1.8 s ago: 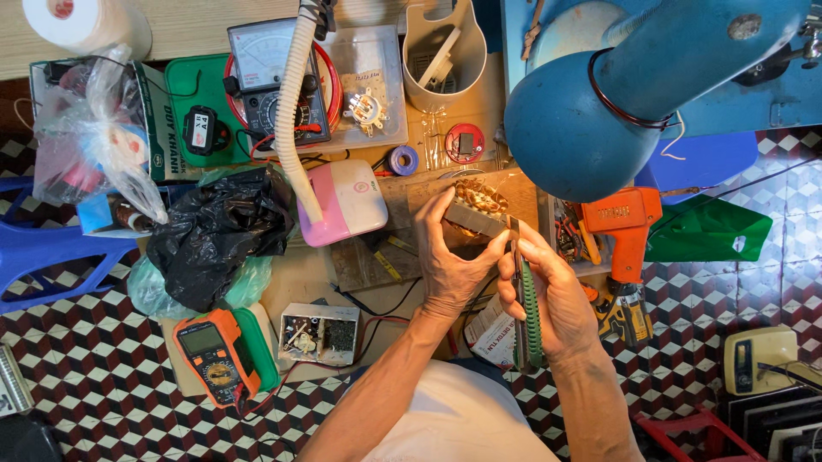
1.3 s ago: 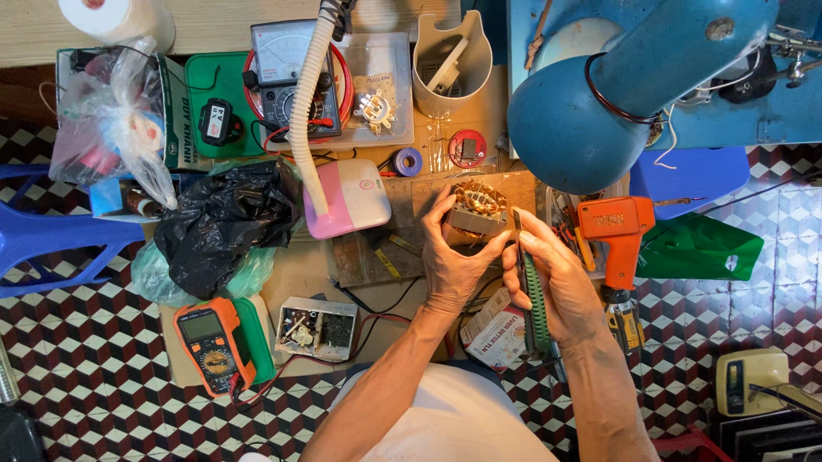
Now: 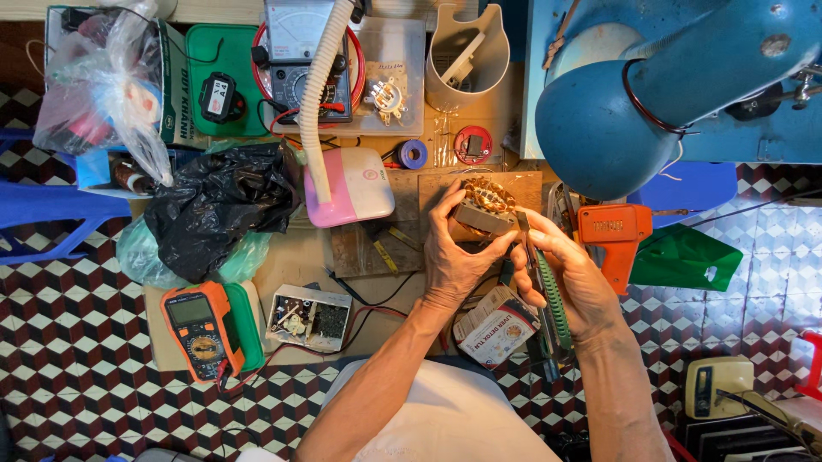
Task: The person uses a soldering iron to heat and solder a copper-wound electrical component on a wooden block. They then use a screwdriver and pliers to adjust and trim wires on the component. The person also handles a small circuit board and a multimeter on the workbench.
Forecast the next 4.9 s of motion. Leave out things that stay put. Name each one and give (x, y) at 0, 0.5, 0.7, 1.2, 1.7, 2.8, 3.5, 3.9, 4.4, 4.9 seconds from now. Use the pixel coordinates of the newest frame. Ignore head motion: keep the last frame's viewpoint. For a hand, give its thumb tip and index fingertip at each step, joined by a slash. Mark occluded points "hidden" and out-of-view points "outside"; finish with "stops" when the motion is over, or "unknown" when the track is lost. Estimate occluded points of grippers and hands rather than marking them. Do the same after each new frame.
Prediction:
green utility knife: (548, 290) (545, 294) (544, 304) (483, 284) stops
left hand: (511, 234)/(461, 192) (510, 234)/(462, 189) (509, 233)/(462, 186) (507, 240)/(473, 187) (520, 235)/(489, 175) (515, 308)/(505, 292) (529, 263)/(525, 251) (529, 208)/(521, 216) (529, 220)/(514, 223) (548, 230)/(543, 240)
right hand: (539, 234)/(516, 210) (538, 235)/(515, 210) (550, 253)/(530, 234) (489, 292)/(510, 275) outside (677, 351)/(727, 304) (604, 275)/(636, 253) (601, 285)/(633, 264) (604, 283)/(635, 263) (615, 290)/(645, 270)

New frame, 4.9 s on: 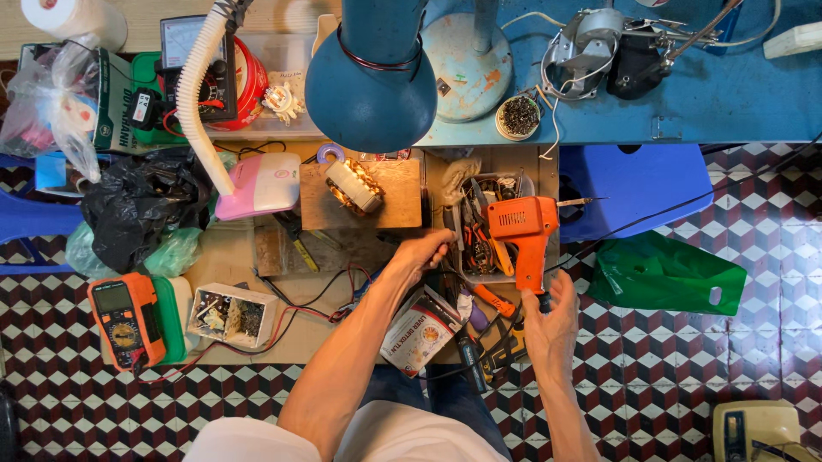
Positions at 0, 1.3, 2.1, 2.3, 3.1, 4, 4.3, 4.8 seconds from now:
metal tweezers: hidden (470, 355) (418, 372) hidden hidden (429, 309) (460, 319) (302, 299)
blue-handled cutting pliers: (361, 291) (361, 291) (361, 291) (361, 291) (365, 284) (312, 261) (309, 262) (305, 262)
left hand: (460, 229)/(457, 240) (448, 337)/(455, 337) (384, 342)/(399, 336) (348, 311)/(349, 306) (364, 302)/(363, 298) (342, 284)/(334, 260) (297, 237)/(306, 229) (244, 265)/(305, 248)
right hand: (526, 290)/(562, 270) (479, 384)/(474, 362) (416, 393)/(417, 369) (406, 395)/(413, 367) (410, 394)/(418, 377) (419, 302)/(414, 295) (452, 309)/(440, 311) (292, 304)/(296, 278)

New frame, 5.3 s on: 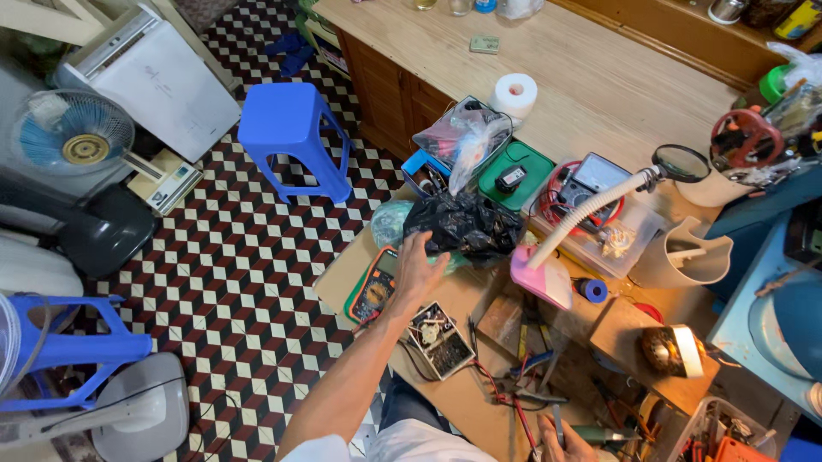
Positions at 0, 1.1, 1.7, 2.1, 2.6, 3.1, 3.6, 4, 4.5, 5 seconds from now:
metal tweezers: (559, 425) (474, 271) (458, 262) (447, 256) (483, 334) (489, 416) (479, 377) (493, 381) (487, 377) (486, 415)
black plastic bag: (465, 225) (438, 251) (446, 234) (441, 232) (438, 241) (431, 247) (434, 239) (431, 236) (429, 239) (435, 245)
left hand: (450, 252)/(429, 225) (430, 269)/(448, 236) (439, 247)/(452, 232) (430, 254)/(441, 228) (451, 259)/(439, 248) (445, 251)/(453, 242) (470, 248)/(456, 243) (504, 231)/(498, 202) (463, 258)/(483, 239) (455, 279)/(466, 262)
right hand: (543, 409)/(542, 391) (459, 278)/(461, 278) (458, 261)/(465, 237) (446, 270)/(451, 241) (475, 343)/(482, 327) (477, 427)/(478, 411) (469, 388)/(465, 380) (484, 383)/(476, 377) (480, 378)/(472, 375) (474, 414)/(470, 410)

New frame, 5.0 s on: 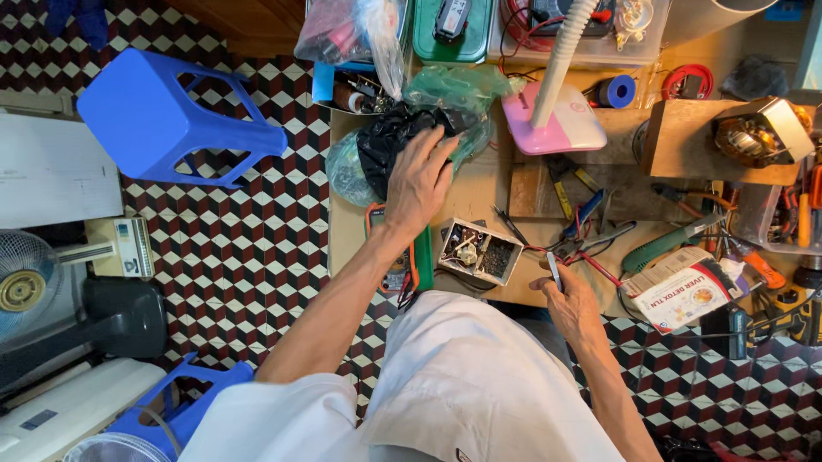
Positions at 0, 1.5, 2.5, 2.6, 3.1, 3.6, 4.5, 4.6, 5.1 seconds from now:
metal tweezers: (555, 271) (552, 306) (546, 281) (547, 275) (552, 244) (483, 186) (508, 203) (502, 204) (517, 213)
beige and black rotary switch assembly: hidden (465, 235) (457, 229) (462, 226) (477, 217) (437, 204) hidden hidden hidden
left hand: (448, 170)/(450, 143) (463, 244)/(452, 238) (438, 236)/(446, 229) (441, 233)/(450, 222) (471, 227)/(471, 219) (413, 191)/(421, 189) outside outside outside
right hand: (544, 279)/(536, 274) (552, 316)/(538, 309) (542, 291)/(533, 275) (541, 285)/(531, 269) (541, 228)/(526, 219) (469, 197)/(463, 194) (490, 202)/(489, 202) (489, 207)/(486, 208) (507, 215)/(502, 217)

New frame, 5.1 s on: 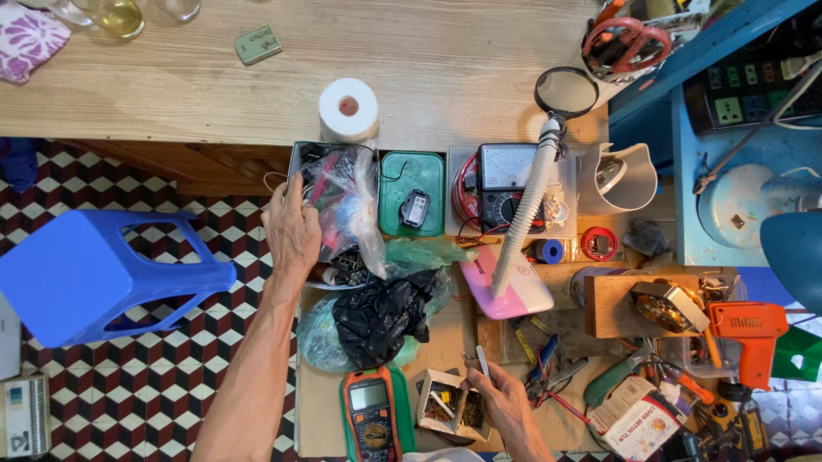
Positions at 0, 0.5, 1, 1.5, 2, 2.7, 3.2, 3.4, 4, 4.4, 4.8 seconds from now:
metal tweezers: (484, 366) (502, 375) (505, 417) (512, 440) (530, 454) outside outside (524, 461) (470, 422) (458, 404) outside
small bundle of copper wire: hidden hidden hidden hidden hidden hidden hidden hidden (439, 410) (418, 417) (563, 445)
left hand: (309, 202)/(297, 172) (332, 209)/(294, 179) (420, 431)/(418, 419) (425, 408)/(425, 400) (434, 411)/(434, 404) (433, 412)/(431, 405) (433, 420)/(425, 411) (434, 417)/(430, 390) (433, 420)/(433, 399) (414, 427)/(411, 406) (556, 452)/(540, 423)
right hand: (476, 372)/(470, 368) (495, 386)/(489, 386) (498, 426)/(495, 418) (505, 448)/(500, 442) outside/(517, 455) outside outside outside (455, 422)/(449, 422) (449, 411)/(446, 406) (603, 461)/(578, 447)

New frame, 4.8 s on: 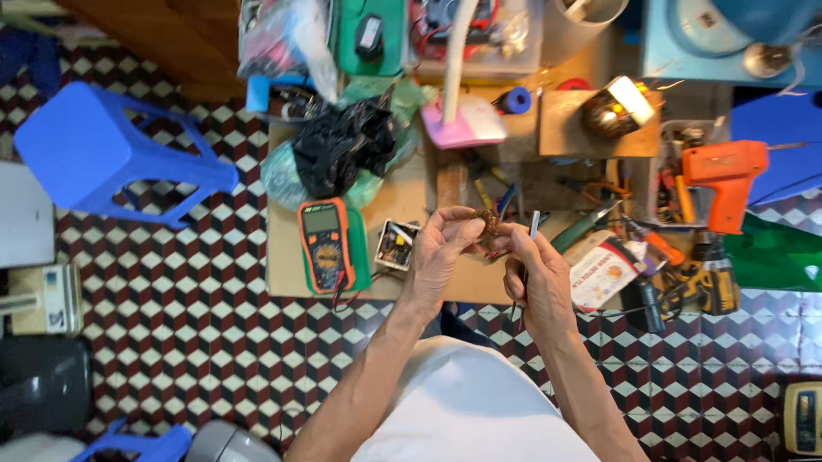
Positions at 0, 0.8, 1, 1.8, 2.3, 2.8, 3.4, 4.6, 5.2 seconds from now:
metal tweezers: (529, 250) (704, 215) (735, 168) (739, 106) (741, 106) (755, 103) (724, 143) (723, 150) (712, 157)
small bundle of copper wire: (485, 227) (626, 188) (642, 169) (679, 155) (680, 157) (673, 154) (674, 166) (654, 176) (662, 176)
left hand: (476, 228)/(469, 216) (613, 181)/(603, 175) (627, 165)/(611, 160) (688, 150)/(670, 149) (692, 151)/(683, 148) (701, 150)/(690, 147) (702, 156)/(693, 146) (661, 181)/(652, 163) (661, 176)/(650, 166)
right hand: (520, 235)/(501, 232) (686, 201)/(671, 197) (711, 159)/(693, 165) (713, 107)/(694, 126) (714, 107)/(702, 124) (721, 104)/(704, 126) (695, 145)/(679, 152) (692, 149)/(679, 159) (684, 158)/(671, 166)

